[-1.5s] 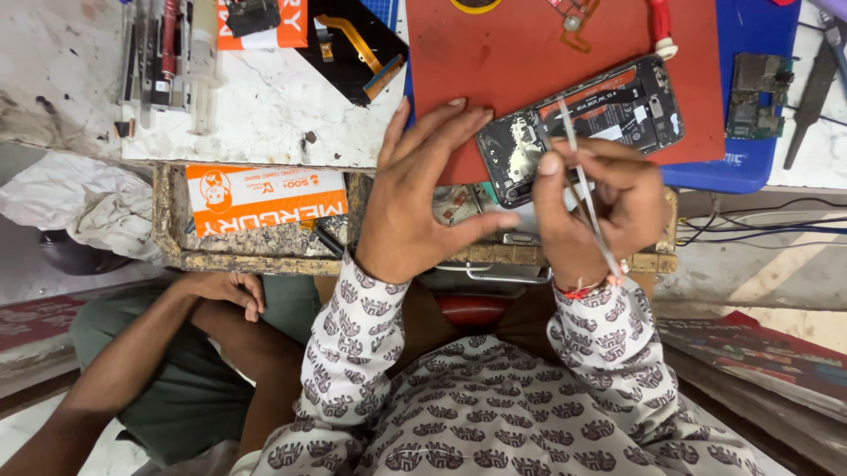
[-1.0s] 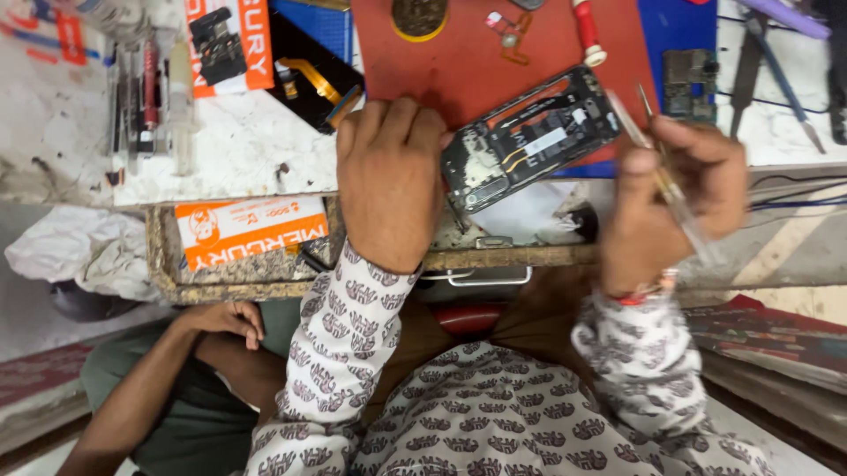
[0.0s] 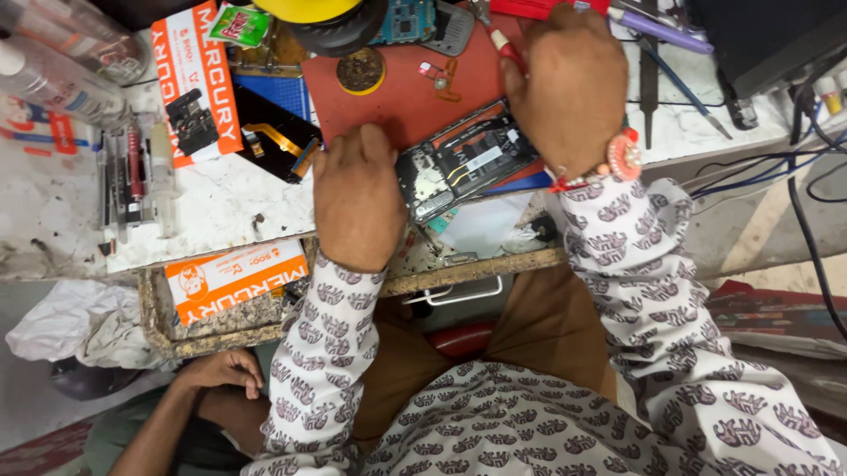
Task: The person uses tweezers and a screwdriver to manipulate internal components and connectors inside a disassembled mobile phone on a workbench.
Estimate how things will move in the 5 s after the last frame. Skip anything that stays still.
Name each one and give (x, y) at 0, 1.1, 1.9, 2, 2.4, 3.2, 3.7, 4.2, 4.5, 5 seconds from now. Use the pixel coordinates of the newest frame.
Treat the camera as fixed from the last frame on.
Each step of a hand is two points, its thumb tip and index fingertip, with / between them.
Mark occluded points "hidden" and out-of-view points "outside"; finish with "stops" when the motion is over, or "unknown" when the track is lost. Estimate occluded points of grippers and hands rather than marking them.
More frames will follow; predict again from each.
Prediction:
red and cream screwdriver: (504, 46) (529, 96) (521, 146) (521, 148) (523, 154) (533, 151) (579, 102) (583, 113) (587, 109) (575, 109)
left hand: (390, 156)/(380, 153) (356, 131)/(345, 135) (433, 156)/(423, 117) (436, 165)/(433, 132) (433, 159)/(432, 141) (399, 145)/(421, 129) (424, 116)/(436, 95) (429, 43)/(433, 22) (378, 131)/(380, 118) (285, 333)/(288, 327)
right hand: (511, 62)/(527, 46) (531, 106)/(565, 107) (543, 139)/(555, 140) (544, 143)/(557, 143) (543, 148)/(557, 145) (547, 151)/(569, 137) (589, 116)/(611, 119) (597, 118)/(618, 125) (597, 120)/(615, 115) (588, 123)/(592, 122)

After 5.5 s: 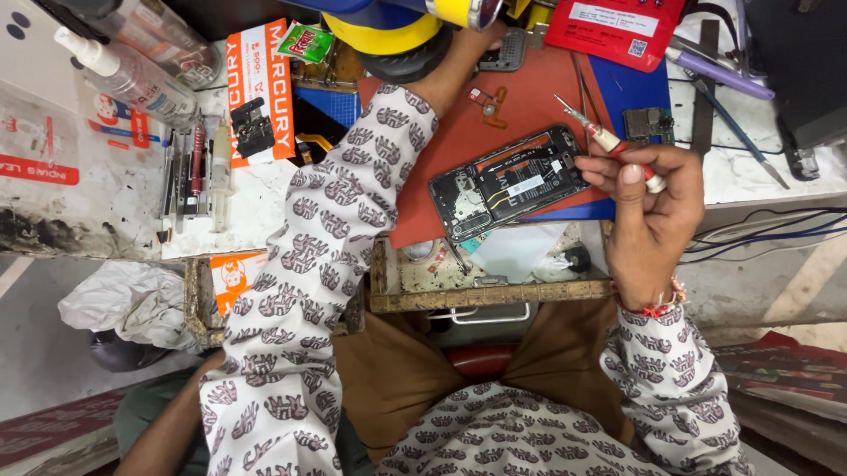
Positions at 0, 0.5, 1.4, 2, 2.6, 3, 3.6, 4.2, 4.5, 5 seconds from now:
red and cream screwdriver: (615, 147) (612, 146) (612, 151) (602, 163) (582, 201) (611, 153) (491, 152) (474, 168) (471, 167) (441, 186)
left hand: (318, 324)/(320, 318) (290, 351)/(291, 345) (288, 364)/(288, 356) (345, 173)/(338, 155) (501, 206)/(515, 190) (475, 250)/(418, 132) (478, 251)/(401, 158) (476, 243)/(396, 160) stops
right hand: (628, 163)/(630, 161) (625, 162)/(627, 161) (623, 165)/(627, 162) (638, 172)/(624, 166) (608, 202)/(606, 202) (602, 157)/(637, 137) (481, 166)/(521, 121) (466, 184)/(493, 143) (463, 183)/(490, 143) (446, 200)/(453, 158)

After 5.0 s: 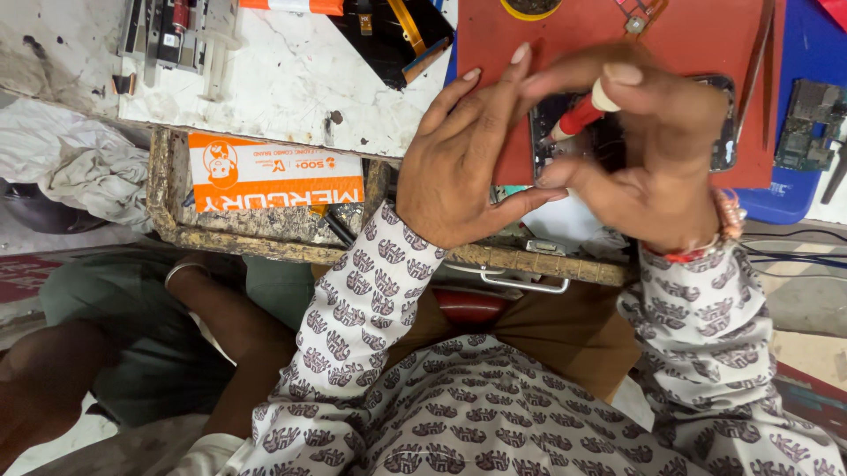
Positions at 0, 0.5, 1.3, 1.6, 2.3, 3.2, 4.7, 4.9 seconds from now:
red and cream screwdriver: (582, 112) (591, 104) (605, 118) (598, 113) (587, 110) (649, 163) (652, 46) (619, 60)
left hand: (556, 203)/(513, 64) (563, 201)/(512, 53) (559, 208)/(513, 60) (556, 205)/(510, 60) (552, 209)/(510, 61) (524, 155)/(523, 132) (570, 211)/(510, 48) (566, 209)/(506, 48)
right hand: (563, 134)/(648, 73) (542, 148)/(667, 63) (559, 146)/(650, 80) (567, 136)/(650, 79) (571, 134)/(635, 74) (634, 157)/(732, 151) (625, 72)/(733, 8) (568, 93)/outside

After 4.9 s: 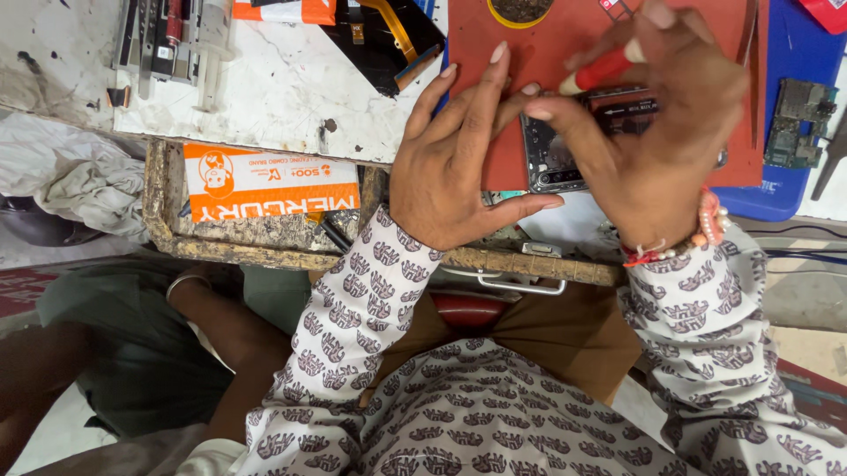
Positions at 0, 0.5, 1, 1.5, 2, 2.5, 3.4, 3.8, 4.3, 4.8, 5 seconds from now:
red and cream screwdriver: (602, 69) (606, 63) (589, 62) (592, 69) (583, 77) (586, 64) (600, 49) (578, 62) (586, 52) (586, 52) (612, 56)
right hand: (555, 101)/(648, 9) (571, 92)/(655, 35) (549, 117)/(652, 30) (545, 107)/(651, 32) (539, 102)/(616, 20) (552, 89)/(638, 12) (569, 77)/(653, 5) (529, 99)/(621, 14) (534, 97)/(634, 1) (556, 97)/(635, 18) (574, 83)/(669, 22)

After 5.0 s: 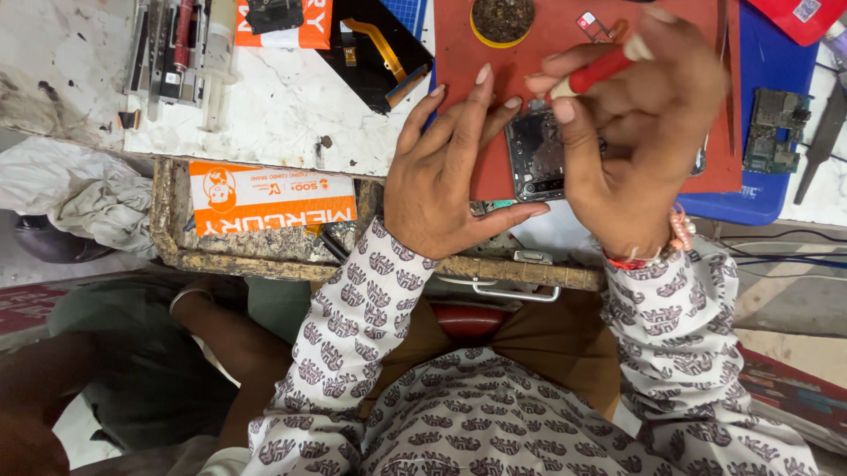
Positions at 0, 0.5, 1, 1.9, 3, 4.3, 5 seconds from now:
red and cream screwdriver: (596, 71) (586, 144) (560, 135) (560, 130) (562, 134) (629, 183) (616, 163)
right hand: (561, 96)/(646, 40) (567, 140)/(587, 128) (567, 143)/(553, 124) (570, 140)/(559, 122) (566, 138)/(559, 121) (631, 186)/(636, 169) (624, 178)/(622, 162)

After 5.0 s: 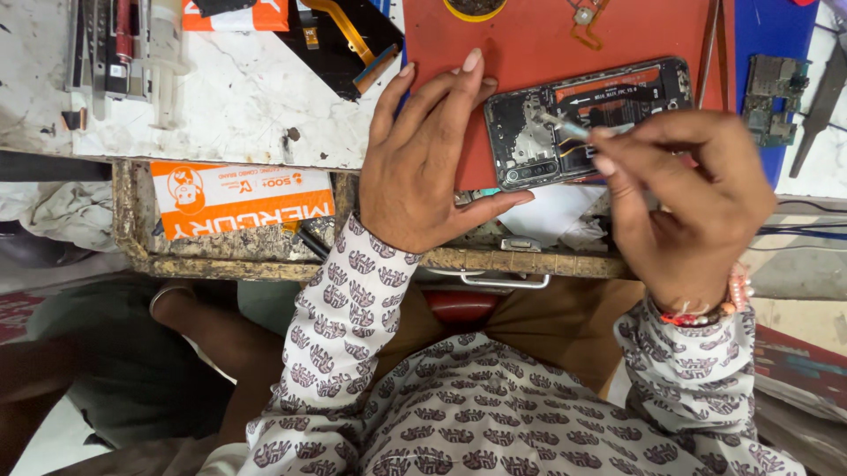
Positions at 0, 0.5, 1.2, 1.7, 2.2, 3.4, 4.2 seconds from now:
red and cream screwdriver: (602, 143) (617, 189) (622, 200) (756, 165) (666, 126) (627, 157) (619, 134)
left hand: (531, 198)/(467, 65) (534, 195)/(466, 61) (531, 196)/(468, 59) (524, 195)/(488, 72) (514, 183)/(516, 154) (519, 184)/(513, 150) (522, 183)/(517, 146)
right hand: (612, 159)/(609, 141) (622, 198)/(618, 175) (623, 193)/(625, 176) (751, 173)/(830, 113) (633, 148)/(759, 99) (587, 171)/(681, 110) (588, 162)/(691, 104)

